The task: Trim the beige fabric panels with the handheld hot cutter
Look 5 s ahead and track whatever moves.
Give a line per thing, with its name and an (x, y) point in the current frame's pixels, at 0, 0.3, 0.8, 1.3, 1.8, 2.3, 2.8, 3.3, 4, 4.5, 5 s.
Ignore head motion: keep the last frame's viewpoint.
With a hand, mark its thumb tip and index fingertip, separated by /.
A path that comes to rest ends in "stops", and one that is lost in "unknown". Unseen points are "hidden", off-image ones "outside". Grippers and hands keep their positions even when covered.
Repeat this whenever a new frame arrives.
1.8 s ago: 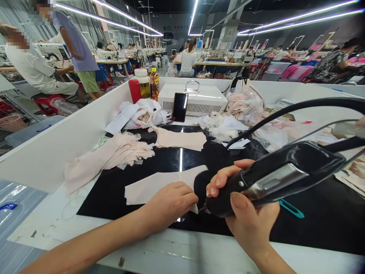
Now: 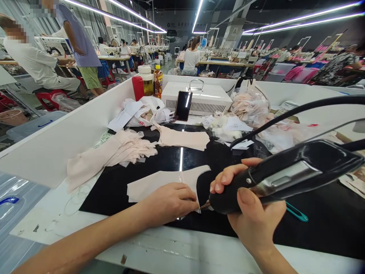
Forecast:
black handheld hot cutter: (284, 174) (284, 175) (280, 175) (293, 168) (291, 151) (276, 153) (270, 152) (271, 151) (266, 150) (270, 155) (275, 160)
beige fabric panel: (164, 181) (164, 181) (165, 180) (164, 179) (161, 189) (157, 190) (156, 188) (158, 188) (157, 187) stops
left hand: (197, 208)/(199, 210) (196, 207)/(198, 211) (197, 208)/(199, 211) (194, 205)/(199, 203) (192, 224)/(197, 223) (207, 203)/(213, 199) (203, 200)/(210, 192) (207, 199)/(211, 192) (204, 198)/(210, 193) (203, 198)/(210, 192) (199, 199)/(203, 196)
right hand: (236, 183)/(245, 166) (236, 184)/(246, 167) (233, 182)/(242, 166) (243, 175)/(258, 157) (253, 153)/(267, 145) (240, 158)/(252, 154) (236, 157)/(250, 157) (238, 155)/(251, 155) (238, 155)/(249, 156) (240, 159)/(251, 158) (242, 162)/(256, 162)

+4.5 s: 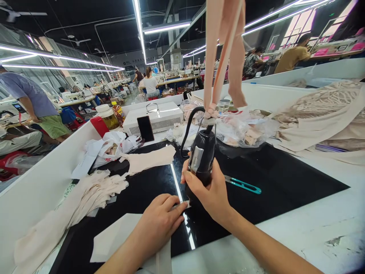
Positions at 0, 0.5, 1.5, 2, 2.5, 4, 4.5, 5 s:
black handheld hot cutter: (201, 157) (204, 160) (196, 158) (203, 155) (201, 158) (210, 162) (218, 171) (223, 178)
beige fabric panel: (132, 227) (129, 227) (131, 228) (132, 227) (131, 227) (132, 228) (138, 225) (143, 224)
left hand: (183, 215)/(188, 205) (175, 218)/(181, 213) (176, 218)/(181, 216) (175, 218)/(180, 216) (176, 218)/(181, 216) (167, 221)/(174, 210) (162, 229)/(174, 220) (174, 225)/(175, 218)
right hand: (182, 170)/(192, 164) (184, 171)/(195, 166) (176, 170)/(184, 157) (182, 167)/(191, 155) (182, 168)/(191, 156) (187, 174)/(196, 160) (192, 184)/(202, 168) (194, 193)/(204, 175)

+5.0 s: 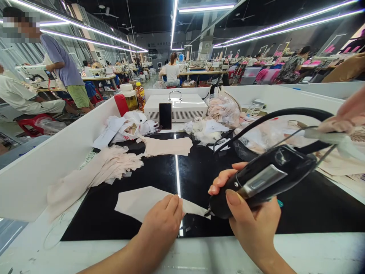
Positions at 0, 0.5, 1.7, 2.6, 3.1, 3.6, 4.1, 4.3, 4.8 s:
black handheld hot cutter: (263, 178) (268, 182) (238, 165) (240, 170) (240, 170) (240, 171) (229, 164) (226, 162) (222, 158)
beige fabric panel: (152, 201) (156, 204) (158, 205) (156, 202) stops
left hand: (181, 210)/(182, 204) (200, 247)/(196, 210) (200, 254)/(196, 211) (187, 218)/(186, 208) (186, 223)/(188, 213) (194, 235)/(192, 215) stops
right hand: (225, 185)/(235, 171) (228, 190)/(238, 174) (208, 171)/(218, 160) (207, 178)/(219, 164) (207, 178)/(219, 165) (207, 179)/(218, 165) (199, 174)/(211, 161) (198, 171)/(209, 159) (193, 167)/(204, 155)

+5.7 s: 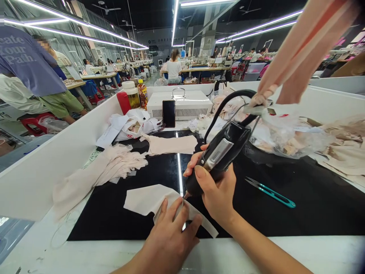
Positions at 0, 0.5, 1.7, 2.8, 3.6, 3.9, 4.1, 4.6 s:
black handheld hot cutter: (220, 155) (219, 156) (247, 168) (246, 169) (248, 164) (236, 156) (233, 156) (225, 153)
beige fabric panel: (160, 200) (161, 200) (166, 204) (157, 209) (156, 206) stops
left hand: (196, 234)/(200, 216) (196, 233)/(200, 217) (162, 208)/(166, 204) (189, 222)/(196, 221) (185, 216)/(193, 210) stops
right hand: (192, 164)/(205, 155) (191, 166)/(203, 155) (216, 178)/(221, 162) (213, 182)/(221, 163) (213, 175)/(220, 160) (205, 167)/(214, 154) (203, 168)/(211, 155) (196, 163)/(207, 152)

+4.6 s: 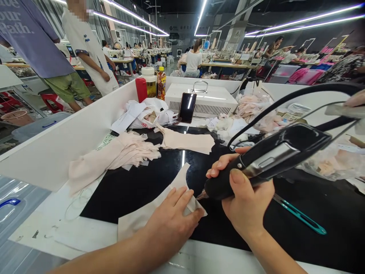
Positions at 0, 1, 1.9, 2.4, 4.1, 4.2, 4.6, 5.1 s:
black handheld hot cutter: (268, 160) (292, 183) (277, 175) (263, 168) hidden (258, 176) (268, 172) (260, 168)
beige fabric panel: (163, 198) (171, 205) (169, 207) (168, 208) (188, 209) (187, 214) (184, 231) (184, 232)
left hand: (194, 217)/(202, 210) (200, 228)/(199, 222) (193, 222)/(200, 215) (198, 232)/(199, 221) (191, 228)/(192, 212) (191, 231)/(193, 213) (187, 227)/(193, 213) (189, 226)/(192, 213)
right hand: (228, 165)/(239, 155) (239, 190)/(248, 172) (229, 180)/(239, 166) (223, 174)/(233, 163) unknown

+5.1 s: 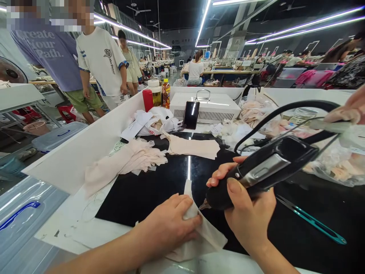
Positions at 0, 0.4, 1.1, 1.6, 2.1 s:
black handheld hot cutter: (262, 170) (253, 167) (242, 162) (239, 161) (243, 159)
beige fabric panel: (193, 237) (193, 238) (192, 237) (184, 232) (184, 231)
left hand: (197, 232)/(201, 218) (198, 231)/(201, 218) (194, 232)/(199, 219) (188, 201)/(195, 202) (184, 202)/(190, 203)
right hand: (225, 175)/(235, 165) (218, 171)/(229, 162) (209, 167)/(222, 161) (207, 168)/(222, 163) (209, 164)/(224, 156)

